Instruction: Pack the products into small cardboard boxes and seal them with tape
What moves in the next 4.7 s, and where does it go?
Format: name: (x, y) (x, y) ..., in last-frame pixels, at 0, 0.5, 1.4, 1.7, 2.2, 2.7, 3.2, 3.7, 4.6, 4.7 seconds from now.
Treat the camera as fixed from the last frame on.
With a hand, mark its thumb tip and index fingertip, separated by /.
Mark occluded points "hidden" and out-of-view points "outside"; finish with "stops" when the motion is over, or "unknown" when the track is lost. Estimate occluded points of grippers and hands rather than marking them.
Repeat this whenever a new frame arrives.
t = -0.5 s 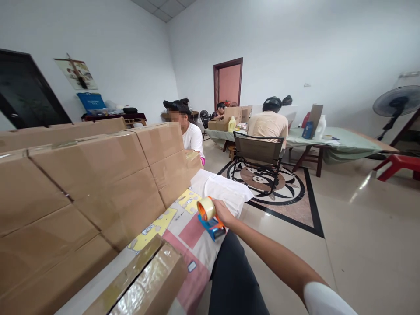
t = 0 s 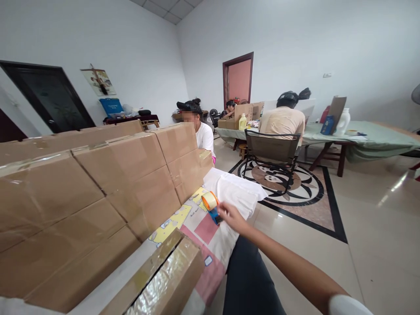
small cardboard box: (161, 280) (161, 280) (163, 284) (164, 278) (147, 298) (140, 310) outside outside outside outside
small white and blue label sticker: hidden hidden hidden hidden hidden hidden (183, 235) (189, 246) (194, 243) (194, 243)
right hand: (218, 211)/(219, 215) outside (120, 302)/(128, 304) (121, 307)/(126, 296) (196, 198)/(197, 199) (182, 211)/(181, 209) (183, 233)/(184, 234) (188, 259)/(183, 259) (197, 265)/(188, 264) (195, 267)/(189, 270)

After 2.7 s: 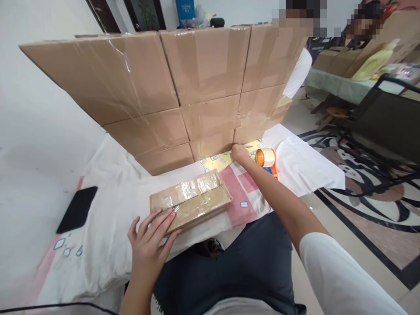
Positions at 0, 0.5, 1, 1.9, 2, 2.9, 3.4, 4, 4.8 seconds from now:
small cardboard box: (190, 202) (183, 205) (180, 206) (178, 208) (178, 209) (216, 184) (318, 152) (291, 137) (290, 131)
small white and blue label sticker: hidden (235, 176) (242, 189) (248, 190) (248, 190) (282, 191) hidden hidden hidden
left hand: (176, 225)/(174, 213) (170, 227)/(169, 214) (169, 229)/(172, 214) (169, 228)/(167, 217) (169, 228)/(167, 217) (198, 199)/(209, 182) (305, 139)/(317, 137) (283, 159)/(282, 140) (184, 189)/(186, 190)
right hand: (233, 155)/(232, 152) (235, 174)/(234, 176) (233, 196)/(230, 194) (238, 205)/(234, 201) (237, 205)/(233, 204) (262, 214)/(282, 197) (324, 180)/(333, 173) (300, 159)/(307, 151) (287, 136)/(324, 121)

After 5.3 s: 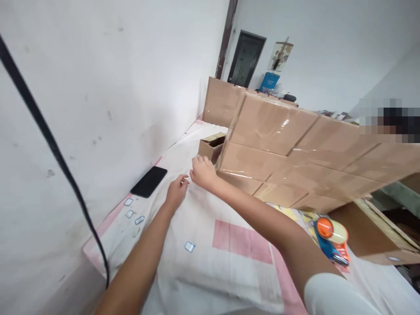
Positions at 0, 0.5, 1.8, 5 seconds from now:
small cardboard box: (212, 146) (202, 145) (247, 257) hidden
left hand: (187, 182)/(191, 178) (184, 177)/(187, 175) (203, 238)/(203, 211) (222, 150)/(219, 148)
right hand: (195, 169)/(196, 162) (188, 151)/(192, 152) (244, 245)/(235, 242) unknown

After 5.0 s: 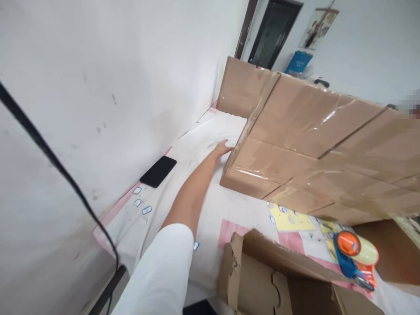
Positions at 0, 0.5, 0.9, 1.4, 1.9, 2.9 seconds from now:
purple tissue pack: hidden hidden (191, 140) hidden outside (310, 284)

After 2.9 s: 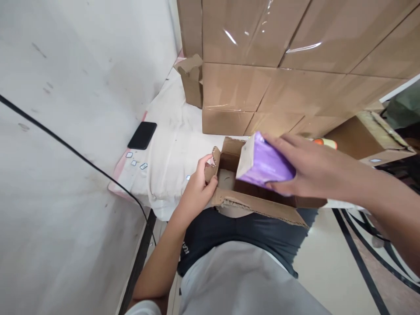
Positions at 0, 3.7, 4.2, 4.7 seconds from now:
small cardboard box: (259, 188) (290, 176) (286, 180) (265, 179)
purple tissue pack: (264, 163) (275, 170) hidden hidden
right hand: (264, 181)/(260, 134) (316, 185)/(316, 160) (292, 202)/(292, 168) (320, 227)/(329, 211)

